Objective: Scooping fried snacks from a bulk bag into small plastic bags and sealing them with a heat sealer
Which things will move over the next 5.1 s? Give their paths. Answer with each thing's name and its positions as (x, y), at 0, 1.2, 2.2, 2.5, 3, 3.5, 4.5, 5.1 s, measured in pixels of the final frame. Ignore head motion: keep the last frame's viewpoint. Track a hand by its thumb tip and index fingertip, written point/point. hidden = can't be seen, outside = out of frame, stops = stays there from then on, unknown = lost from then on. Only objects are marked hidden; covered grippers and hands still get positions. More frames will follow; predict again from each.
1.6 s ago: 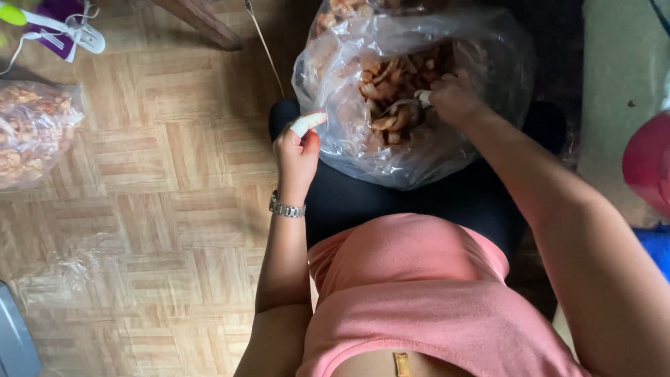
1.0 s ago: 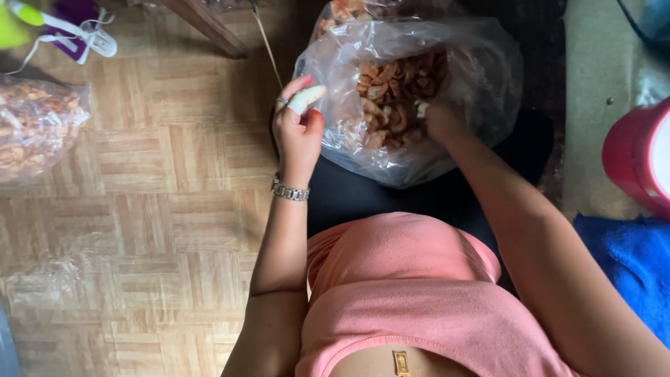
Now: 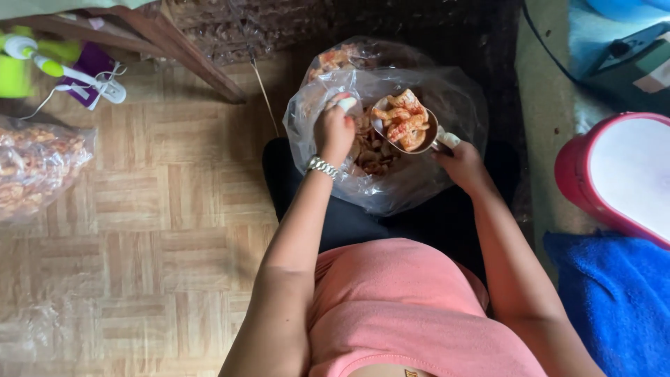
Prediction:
metal scoop: (406, 126) (408, 137) (392, 123) stops
small clear plastic snack bag: (358, 117) (374, 122) (359, 131) (378, 135) (386, 136) (396, 133) (410, 146) (400, 147)
left hand: (346, 119)/(354, 103) (387, 141)/(388, 127) (358, 145)/(350, 128) (375, 145)/(370, 133) (386, 148)/(382, 143) (431, 178)/(445, 152) (394, 158)/(386, 128) (371, 140)/(370, 127)
right hand: (426, 152)/(429, 139) (433, 161)/(448, 155) (385, 143)/(397, 122) (388, 143)/(401, 130) (401, 151)/(407, 144) (421, 150)/(424, 138) (446, 154)/(453, 149) (429, 163)/(440, 160)

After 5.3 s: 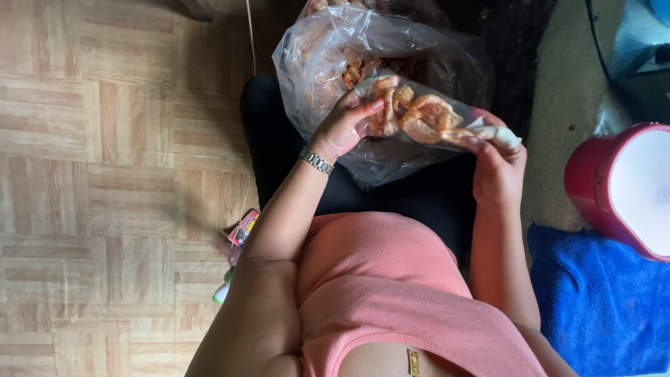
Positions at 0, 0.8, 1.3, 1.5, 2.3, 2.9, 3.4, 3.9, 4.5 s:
small clear plastic snack bag: (421, 113) (579, 91) outside outside outside outside outside outside outside
left hand: (389, 99)/(391, 84) (503, 113)/(510, 91) outside outside outside outside outside outside outside
right hand: (465, 137)/(474, 140) (516, 118)/(564, 96) outside outside outside outside outside outside outside

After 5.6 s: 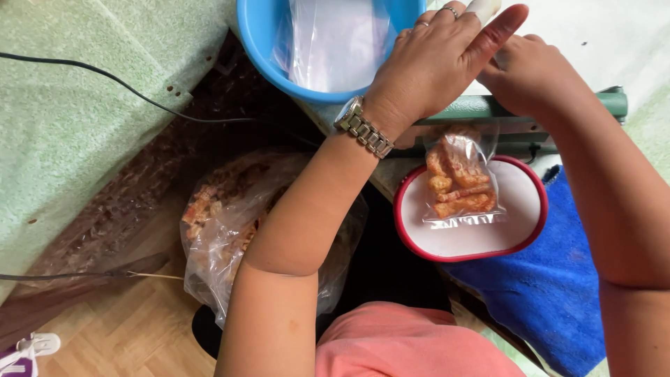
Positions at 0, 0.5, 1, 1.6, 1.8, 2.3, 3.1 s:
small clear plastic snack bag: (461, 176) (461, 176) (461, 176) (482, 178) (468, 193) (564, 201) hidden
green heat sealer with black-knobbed lever: (502, 121) (498, 123) (495, 141) (490, 168) stops
left hand: (497, 45)/(492, 25) (490, 20)/(482, 39) unknown
right hand: (477, 59)/(479, 52) (492, 69)/(501, 67) (488, 64)/(481, 48) (507, 42)/(502, 26) (506, 39)/(500, 25) (509, 40)/(500, 26) (506, 47)/(498, 35)

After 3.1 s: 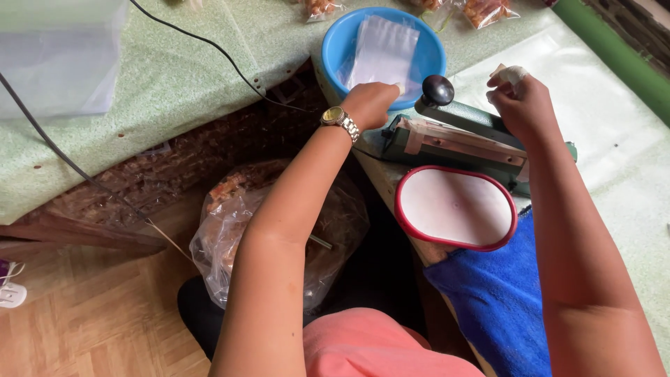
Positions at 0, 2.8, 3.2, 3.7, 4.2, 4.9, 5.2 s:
metal scoop: (318, 241) (318, 241) (292, 227) (251, 157) (236, 170) (209, 174) (231, 188)
large clear bulk bag of fried snacks: (281, 239) (288, 230) (302, 232) (276, 217) (263, 224) (258, 227) (258, 232)
small clear plastic snack bag: (382, 63) (199, 246) (211, 238) (160, 204) (133, 221) (120, 230) (117, 239)
left hand: (375, 107)/(386, 104) (212, 251)/(194, 245) (243, 240)/(225, 239) (198, 218)/(167, 201) (177, 229)/(139, 216) (167, 235)/(127, 223) (163, 243)/(126, 231)

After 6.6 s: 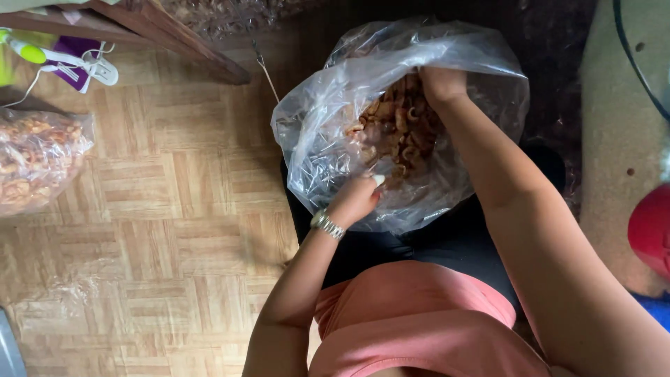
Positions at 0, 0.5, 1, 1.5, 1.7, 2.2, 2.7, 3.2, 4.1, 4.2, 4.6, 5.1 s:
metal scoop: (399, 131) (395, 137) (400, 148) (420, 158) (439, 176) (456, 178) (447, 197) (472, 222) (438, 252) stops
small clear plastic snack bag: (381, 174) (286, 145) (299, 178) (333, 170) (364, 153) (402, 150) (401, 162) (409, 153) (419, 163) (420, 160) (439, 182) (394, 190)
left hand: (380, 197)/(378, 190) (287, 153)/(276, 145) (298, 180)/(288, 166) (334, 174)/(340, 168) (361, 167)/(366, 143) (400, 160)/(401, 146) (396, 162)/(401, 144) (395, 155)/(402, 133) (399, 155)/(426, 128) (399, 154)/(423, 123) (440, 183)/(438, 142) (365, 209)/(378, 182)
right hand: (432, 86)/(430, 89) (417, 139)/(420, 134) (423, 156)/(430, 139) (447, 171)/(448, 156) (462, 183)/(464, 168) (482, 174)/(499, 173) (472, 183)/(492, 176) (487, 192)/(492, 174) (475, 169)/(474, 145) (463, 171)/(473, 148) (429, 180)/(444, 153) (432, 212)/(427, 154)

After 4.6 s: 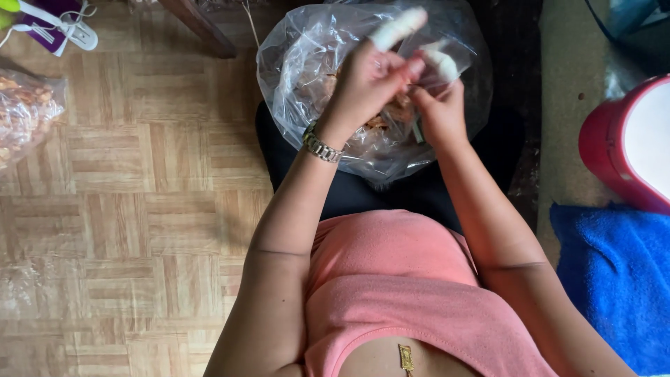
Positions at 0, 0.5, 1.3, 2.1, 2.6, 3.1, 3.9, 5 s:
small clear plastic snack bag: (414, 79) (371, 83) (298, 99) (376, 119) (384, 124) (368, 107) (335, 73) (304, 104)
long fried snack piece: hidden hidden (386, 86) (439, 109) (404, 116) (398, 101) hidden hidden
left hand: (414, 68)/(412, 25) (343, 107)/(356, 85) (285, 108)/(286, 95) (361, 125)/(365, 108) (370, 119)/(372, 107) (368, 126)/(367, 93) (311, 99)/(317, 63) (317, 134)/(306, 97)
right hand: (404, 83)/(419, 56) (405, 93)/(402, 43) (397, 88)/(404, 68) (465, 111)/(480, 97) (425, 127)/(441, 101) (413, 102)/(426, 73) (392, 60)/(417, 20) (359, 113)/(363, 95)

